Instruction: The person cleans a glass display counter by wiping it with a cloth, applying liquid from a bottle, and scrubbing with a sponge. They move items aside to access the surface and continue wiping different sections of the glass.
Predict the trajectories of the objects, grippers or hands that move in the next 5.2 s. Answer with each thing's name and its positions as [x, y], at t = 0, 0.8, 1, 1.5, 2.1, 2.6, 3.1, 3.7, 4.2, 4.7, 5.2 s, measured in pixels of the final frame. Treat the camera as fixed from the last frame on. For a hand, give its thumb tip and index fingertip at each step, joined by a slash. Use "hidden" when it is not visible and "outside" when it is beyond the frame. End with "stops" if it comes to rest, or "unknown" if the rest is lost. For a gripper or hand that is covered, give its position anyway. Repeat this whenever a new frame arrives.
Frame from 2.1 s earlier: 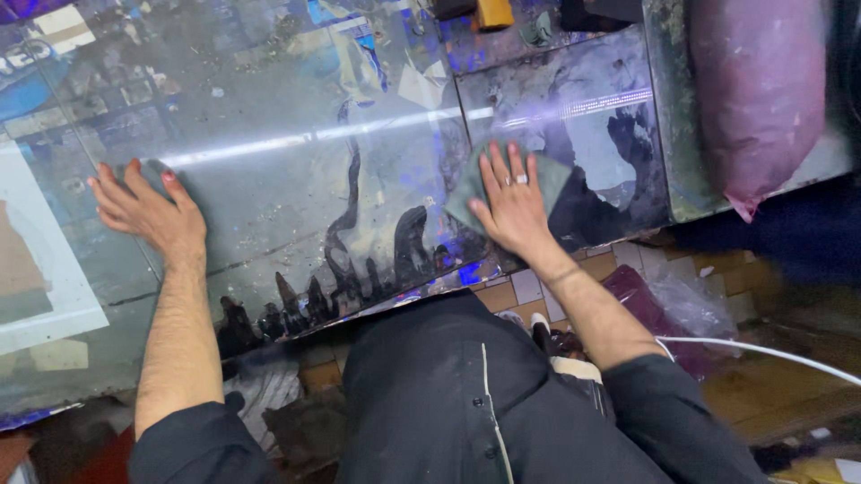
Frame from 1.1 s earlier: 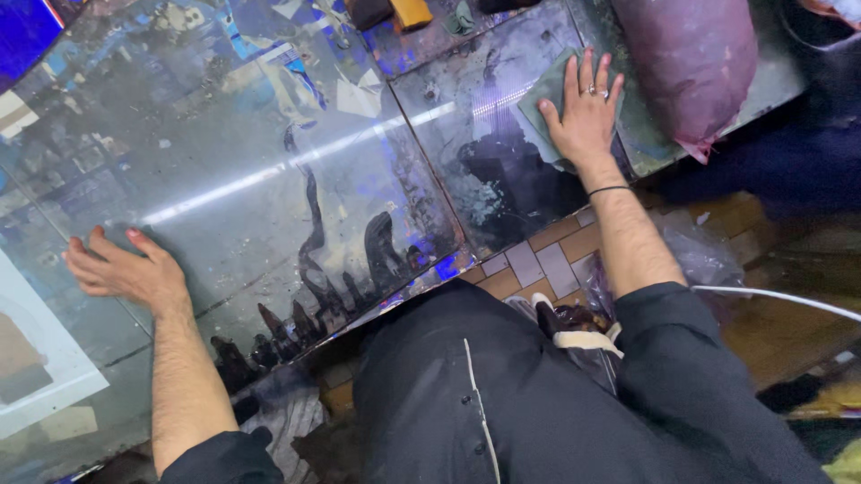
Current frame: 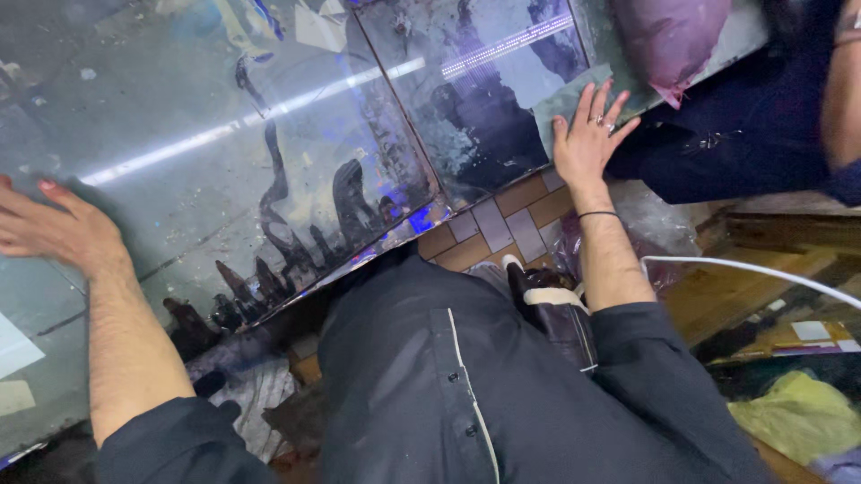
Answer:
green wiping cloth: [576, 110] [432, 129] [520, 122] [528, 114] [529, 71] [557, 96] [473, 142] [472, 38] [448, 80] [486, 84] [586, 94]
left hand: [44, 189]/[12, 184] [29, 185]/outside [33, 187]/outside [42, 194]/[5, 183] [50, 193]/[18, 187] [57, 189]/[17, 181] [63, 201]/[26, 192] [60, 199]/[29, 188] [42, 186]/[14, 183] [51, 187]/[18, 175] [70, 165]/[38, 151]
right hand: [531, 120]/[571, 83] [426, 143]/[434, 90] [470, 127]/[489, 76] [476, 120]/[505, 72] [492, 89]/[531, 50] [535, 101]/[576, 57] [512, 121]/[517, 80] [429, 63]/outside [423, 120]/[426, 50] [448, 105]/[487, 49] [573, 82]/[615, 63]

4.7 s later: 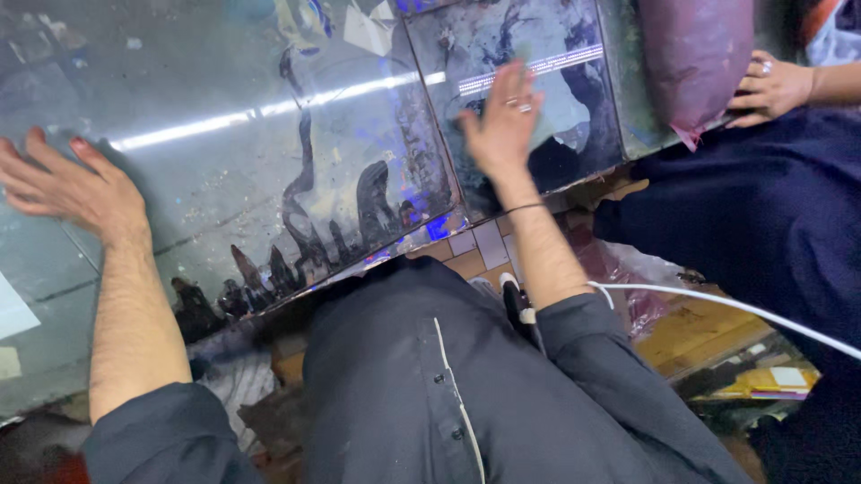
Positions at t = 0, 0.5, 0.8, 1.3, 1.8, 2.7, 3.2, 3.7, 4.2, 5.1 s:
green wiping cloth: [511, 110] [602, 132] [489, 166] [418, 164] [419, 123] [358, 72] [109, 252] [357, 166] [451, 192] [417, 153]
left hand: [71, 149]/[39, 133] [94, 130]/[62, 111] [69, 120]/[42, 98] outside outside outside outside outside outside outside
right hand: [472, 124]/[517, 77] [592, 119]/[634, 107] [430, 173]/[475, 142] [364, 179]/[402, 143] [365, 143]/[411, 114] [305, 86]/[340, 40] [104, 299]/[92, 216] [284, 204]/[332, 157] [396, 200]/[432, 168] [390, 169]/[418, 139]

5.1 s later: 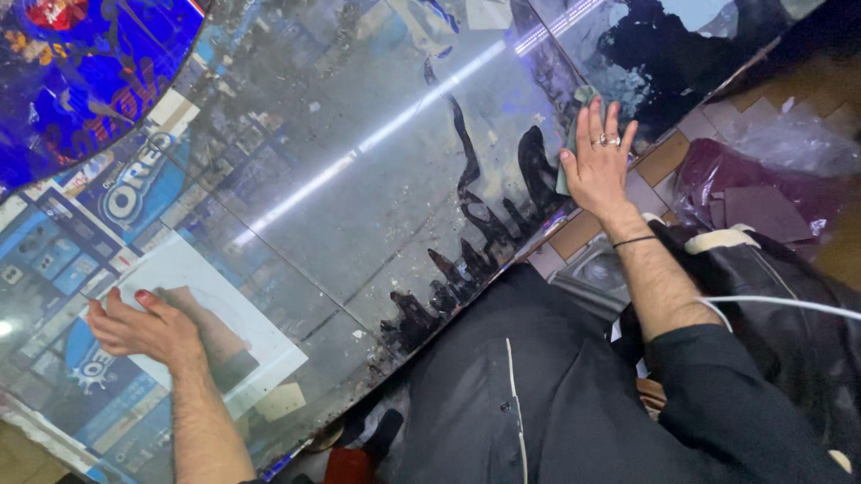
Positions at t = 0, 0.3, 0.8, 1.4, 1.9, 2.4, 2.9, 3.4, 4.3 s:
green wiping cloth: [581, 132] [521, 55] [532, 52] [545, 49] [533, 90] [521, 131] [508, 174] [414, 280] hidden
left hand: [140, 295]/[115, 292] [143, 295]/[114, 293] [149, 297]/[123, 290] [144, 299]/[109, 292] [149, 306]/[115, 300] [152, 313]/[128, 302] [169, 314]/[145, 305] [158, 305]/[138, 293] [149, 291]/[129, 288]
right hand: [556, 160]/[577, 116] [501, 43]/outside unknown

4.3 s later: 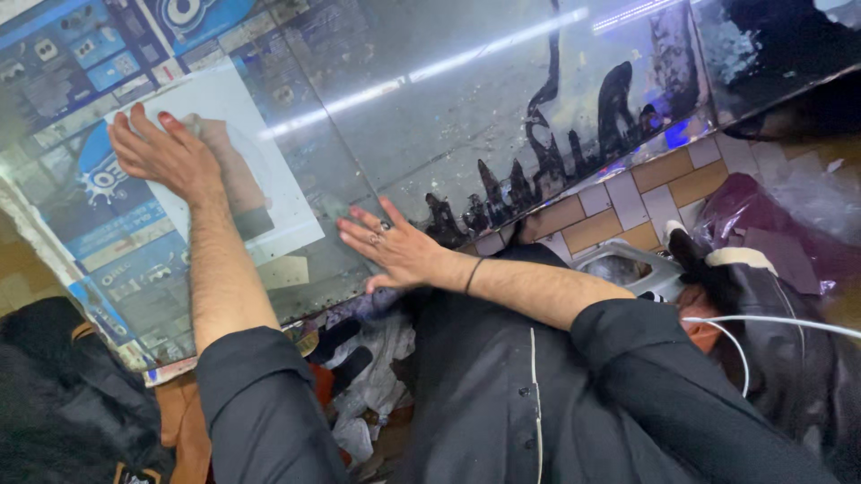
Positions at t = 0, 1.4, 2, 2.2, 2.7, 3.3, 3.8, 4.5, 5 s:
green wiping cloth: hidden [773, 40] outside outside outside outside outside stops
left hand: [163, 114]/[139, 105] [301, 142]/[268, 139] [301, 163]/[271, 159] [300, 159]/[268, 157] [300, 146]/[270, 147] [298, 153]/[270, 154] [295, 157]/[270, 158] stops
right hand: [366, 281]/[348, 216] [744, 101]/[788, 35] outside outside outside outside outside outside outside

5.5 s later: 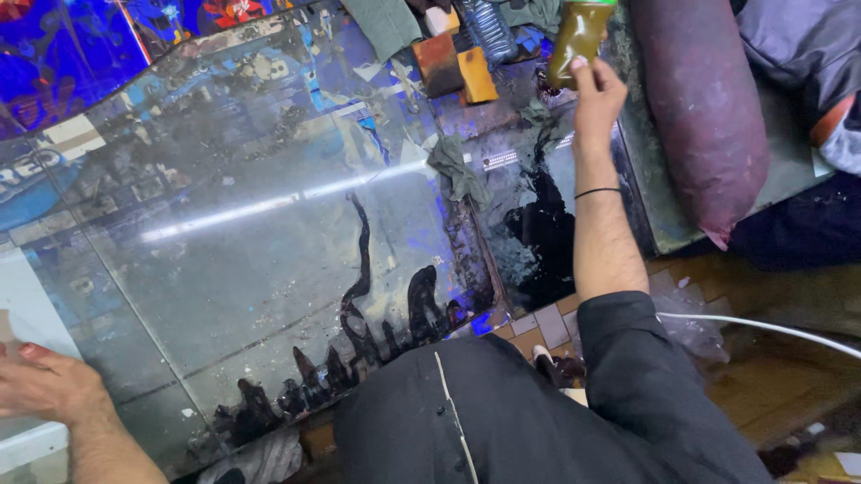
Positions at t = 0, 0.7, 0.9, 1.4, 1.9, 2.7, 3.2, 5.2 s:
green-label plastic bottle of yellowish liquid: [581, 30] [544, 39] [547, 42] [532, 47] [545, 40] [573, 54] [352, 236] [306, 301]
dark maroon rag: outside outside outside outside outside outside outside [551, 18]
left hand: [25, 352]/[8, 353] [25, 351]/[14, 348] [24, 352]/[13, 349] [22, 353]/[10, 350] [19, 354]/[8, 351] [335, 251]/[284, 228] [394, 255]/[371, 238] [375, 308]/[356, 295]
right hand: [575, 65]/[573, 61] [530, 93]/[548, 84] [520, 105]/[541, 91] [514, 114]/[551, 89] [552, 99]/[567, 80] [528, 127]/[541, 111] [439, 164]/[440, 133] outside

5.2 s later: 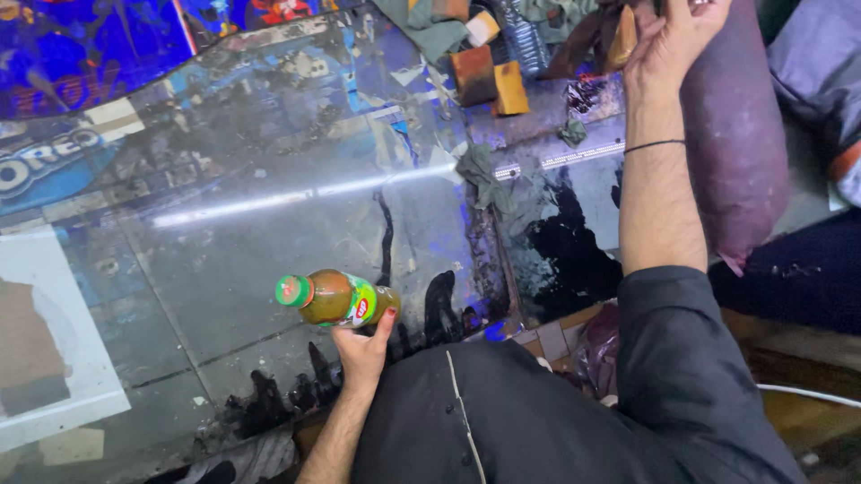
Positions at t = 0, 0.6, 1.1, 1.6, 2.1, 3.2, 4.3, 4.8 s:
green-label plastic bottle of yellowish liquid: [339, 298] [348, 300] [360, 302] [357, 305] [368, 305] [373, 306] stops
dark maroon rag: [587, 46] [609, 95] [572, 101] [582, 112] [581, 100] [584, 107] [587, 102] hidden
left hand: [392, 312]/[372, 297] [401, 315]/[382, 298] [411, 318]/[389, 301] [408, 318]/[389, 304] [415, 321]/[393, 303] [415, 322]/[392, 302] [415, 320]/[383, 300] [415, 317]/[382, 297]
right hand: outside [608, 123]/[615, 97] [573, 115]/[565, 95] [595, 121]/[572, 114] [598, 107]/[584, 90] [598, 119]/[583, 101] [590, 116]/[590, 95] unknown

